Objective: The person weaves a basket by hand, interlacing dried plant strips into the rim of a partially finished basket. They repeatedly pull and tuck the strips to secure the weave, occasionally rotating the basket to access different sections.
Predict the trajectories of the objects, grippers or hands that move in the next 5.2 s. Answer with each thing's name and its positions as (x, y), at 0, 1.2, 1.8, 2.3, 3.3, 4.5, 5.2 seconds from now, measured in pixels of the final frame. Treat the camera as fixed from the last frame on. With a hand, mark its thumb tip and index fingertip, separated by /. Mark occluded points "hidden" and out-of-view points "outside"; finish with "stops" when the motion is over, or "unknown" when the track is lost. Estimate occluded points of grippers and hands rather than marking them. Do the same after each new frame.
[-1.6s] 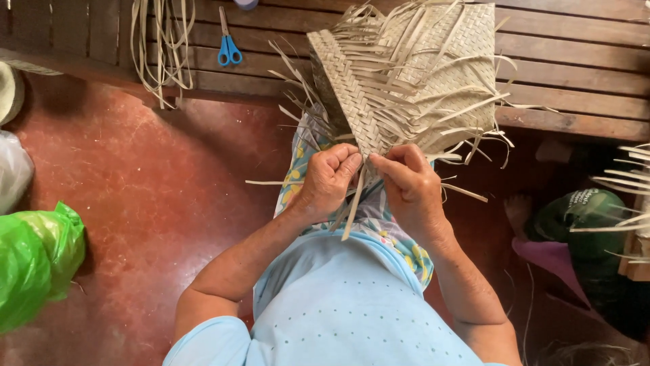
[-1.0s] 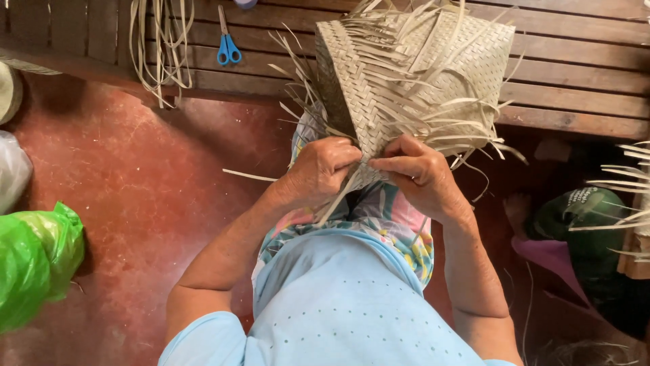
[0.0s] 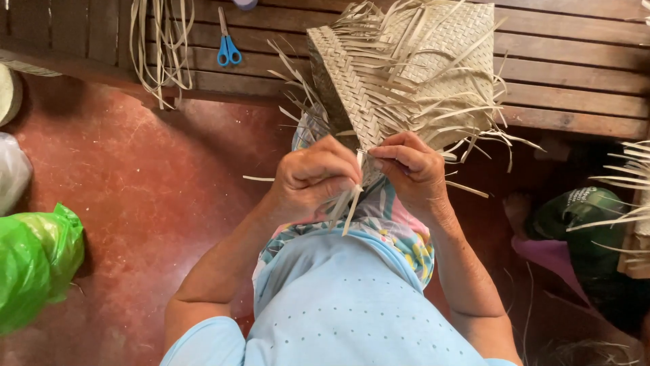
left hand: (360, 187)/(361, 184) (367, 157)/(361, 154) (378, 165)/(374, 158) (358, 136)/(349, 150) (370, 151)/(361, 157) (357, 131)/(352, 155) (363, 145)/(360, 158)
right hand: (371, 158)/(371, 154) (373, 162)/(372, 157) (377, 164)/(373, 156) (380, 163)/(373, 155) (403, 176)/(380, 159) (390, 158)/(380, 148) (381, 161)/(376, 154)

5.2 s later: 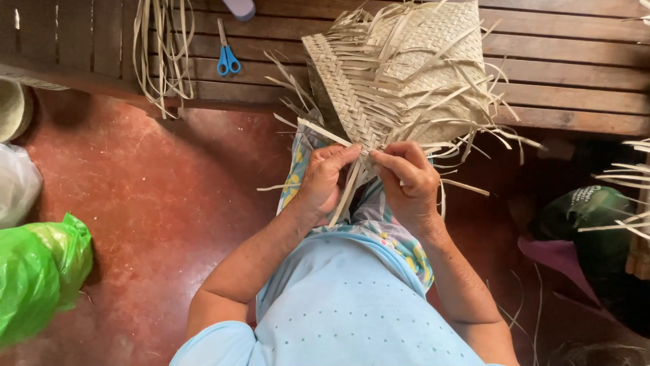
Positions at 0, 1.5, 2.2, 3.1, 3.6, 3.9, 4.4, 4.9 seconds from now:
left hand: (359, 147)/(356, 160) (366, 159)/(361, 154) (369, 156)/(366, 152) (366, 160)/(363, 154) (364, 158)/(361, 154) (369, 159)/(366, 155) (372, 154)/(369, 150) (336, 141)/(338, 142)

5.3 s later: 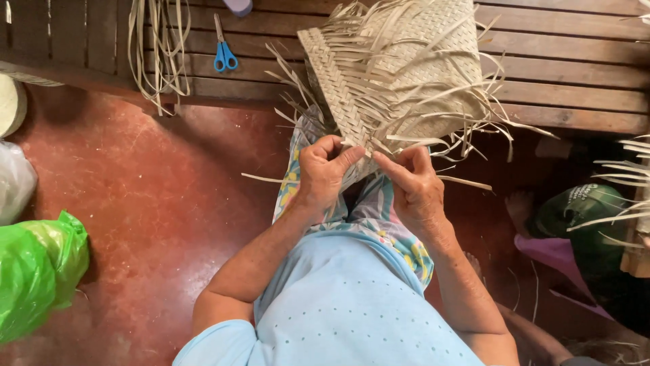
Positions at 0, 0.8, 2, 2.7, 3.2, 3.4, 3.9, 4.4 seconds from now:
left hand: (364, 148)/(352, 155) (363, 138)/(354, 139) (357, 142)/(346, 149) (367, 149)/(380, 143) (373, 143)/(373, 142) (378, 152)/(376, 149) (375, 150)/(372, 146) (376, 145)/(373, 141)
right hand: (395, 168)/(376, 156) (412, 179)/(415, 157) (381, 161)/(377, 157) (381, 163)/(379, 157) (387, 159)/(387, 150) stops

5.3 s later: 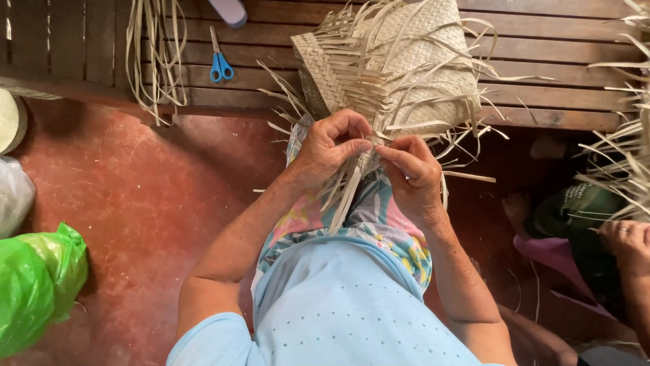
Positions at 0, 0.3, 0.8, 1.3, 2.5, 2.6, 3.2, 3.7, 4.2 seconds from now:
partly woven straw basket: (385, 79) (385, 81) (384, 76) (400, 96) (360, 127) (358, 125) (333, 105) (338, 119) (364, 111)
left hand: (374, 144)/(370, 132) (342, 139)/(340, 142) (355, 135)/(332, 151) (402, 192)/(395, 182) (261, 182)/(266, 171) (252, 185)/(259, 173) (280, 205)/(275, 211) (264, 149)/(257, 137) (378, 128)/(375, 103)
right hand: (380, 157)/(376, 149) (385, 157)/(372, 149) (409, 172)/(390, 158) (382, 161)/(405, 119) (461, 178)/(465, 155) (461, 178)/(465, 156) (386, 71)/(389, 51) (372, 116)/(378, 119) (373, 135)/(403, 136)

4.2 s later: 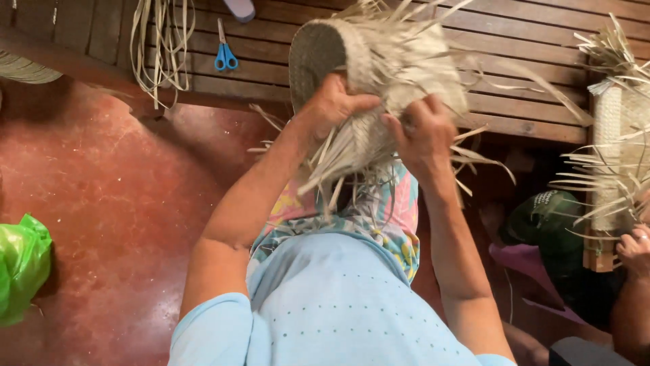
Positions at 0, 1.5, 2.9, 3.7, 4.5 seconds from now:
partly woven straw basket: (374, 94) (379, 87) (379, 84) stops
left hand: (387, 108)/(384, 87) (350, 110)/(349, 119) (354, 136)/(352, 136) (361, 181)/(350, 189) (353, 137)/(346, 140)
right hand: (381, 116)/(407, 120) (386, 137)/(377, 127) (364, 143)/(358, 133) (360, 135)/(360, 128) (360, 136)/(361, 130)

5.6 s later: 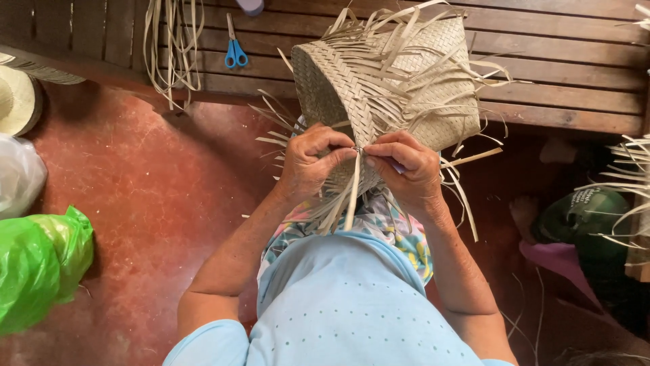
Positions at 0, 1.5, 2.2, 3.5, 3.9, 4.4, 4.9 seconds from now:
left hand: (357, 150)/(354, 144) (356, 129)/(338, 150) (351, 133)/(347, 150) (351, 141)/(342, 167) (364, 148)/(355, 165) (362, 156)/(369, 155) (368, 153)/(368, 151)
right hand: (365, 157)/(365, 149) (403, 172)/(381, 155) (418, 191)/(396, 173) (381, 164)/(368, 159) (372, 161)/(370, 155) stops

